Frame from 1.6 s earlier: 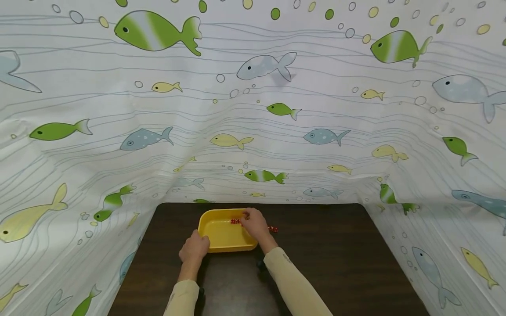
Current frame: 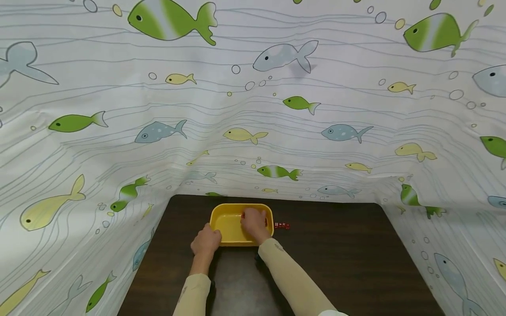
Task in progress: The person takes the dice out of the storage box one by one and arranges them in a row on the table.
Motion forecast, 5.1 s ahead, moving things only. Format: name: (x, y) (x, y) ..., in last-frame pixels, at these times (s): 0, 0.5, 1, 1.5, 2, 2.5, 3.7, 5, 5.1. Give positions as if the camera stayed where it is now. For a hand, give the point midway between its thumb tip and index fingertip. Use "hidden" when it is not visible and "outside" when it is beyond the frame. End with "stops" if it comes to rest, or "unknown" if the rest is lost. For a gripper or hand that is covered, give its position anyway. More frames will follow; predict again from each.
red die: (244, 215) (242, 217) (245, 217) (251, 216) (266, 213) (280, 212) (297, 224) (293, 226) (293, 226)
right hand: (237, 221) (236, 223) (236, 223) (242, 221) (256, 216) (274, 214) (293, 226) (295, 223) (294, 220)

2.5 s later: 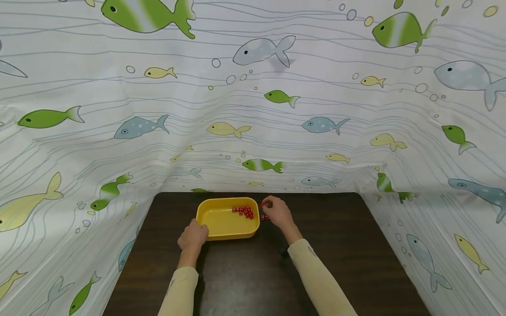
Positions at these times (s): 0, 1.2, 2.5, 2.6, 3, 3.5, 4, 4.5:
red die: (265, 205) (282, 216) (278, 218) stops
right hand: (259, 207) (278, 218) (280, 215) (278, 212) (264, 208) (251, 208) (241, 210) (233, 210)

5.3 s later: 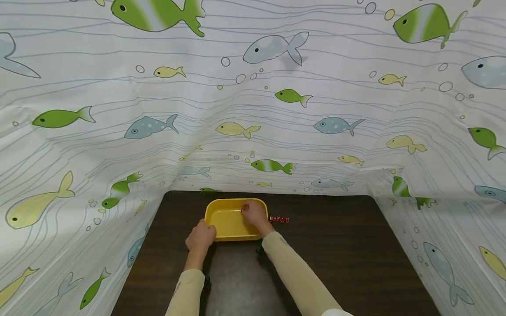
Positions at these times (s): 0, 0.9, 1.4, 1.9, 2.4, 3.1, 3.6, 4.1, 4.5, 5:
red die: (242, 211) (242, 210) (239, 212) (239, 212) (239, 212) (245, 211) (255, 208) (263, 207) (269, 207) (280, 207)
right hand: (237, 211) (236, 214) (233, 219) (232, 220) (232, 221) (238, 216) (246, 211) (255, 210) (260, 209) (271, 209)

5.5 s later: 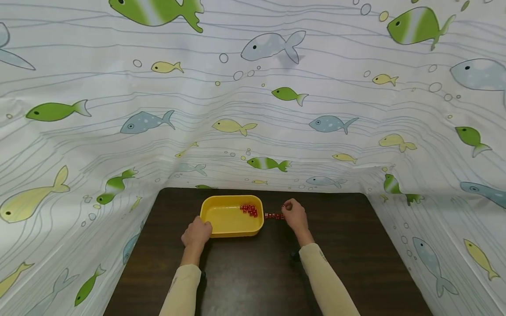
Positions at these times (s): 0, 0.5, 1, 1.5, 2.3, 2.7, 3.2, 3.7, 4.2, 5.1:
right hand: (279, 208) (285, 216) (284, 218) (283, 218) (284, 210) (275, 205) (259, 202) (245, 203) (237, 204) (234, 211)

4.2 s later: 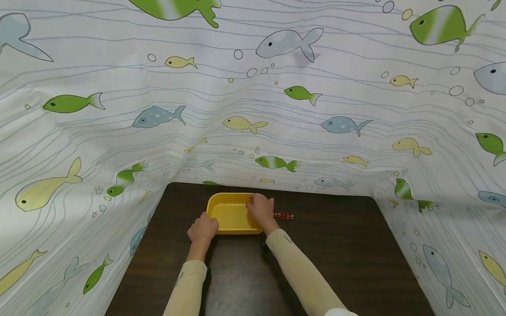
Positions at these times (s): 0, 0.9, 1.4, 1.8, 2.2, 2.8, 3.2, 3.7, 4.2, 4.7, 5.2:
red die: (247, 205) hidden hidden hidden (246, 206) (245, 206) (246, 206) (247, 205) (249, 204) (256, 198) (268, 193)
right hand: (244, 202) (241, 209) (240, 210) (240, 211) (240, 212) (239, 212) (239, 212) (240, 209) (242, 208) (248, 202) (261, 196)

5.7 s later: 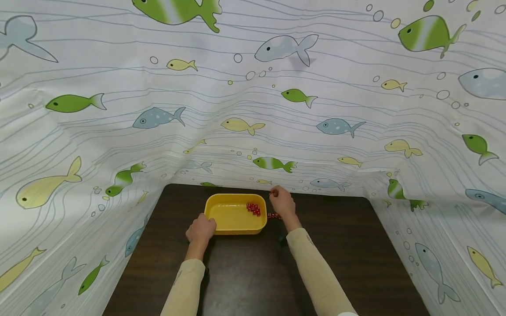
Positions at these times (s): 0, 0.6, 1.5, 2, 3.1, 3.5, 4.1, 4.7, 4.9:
red die: (274, 192) (281, 193) (292, 197) (296, 205) (294, 214) stops
right hand: (267, 194) (273, 195) (285, 200) (289, 209) (289, 217) (289, 217) (290, 217) (293, 210) (290, 207)

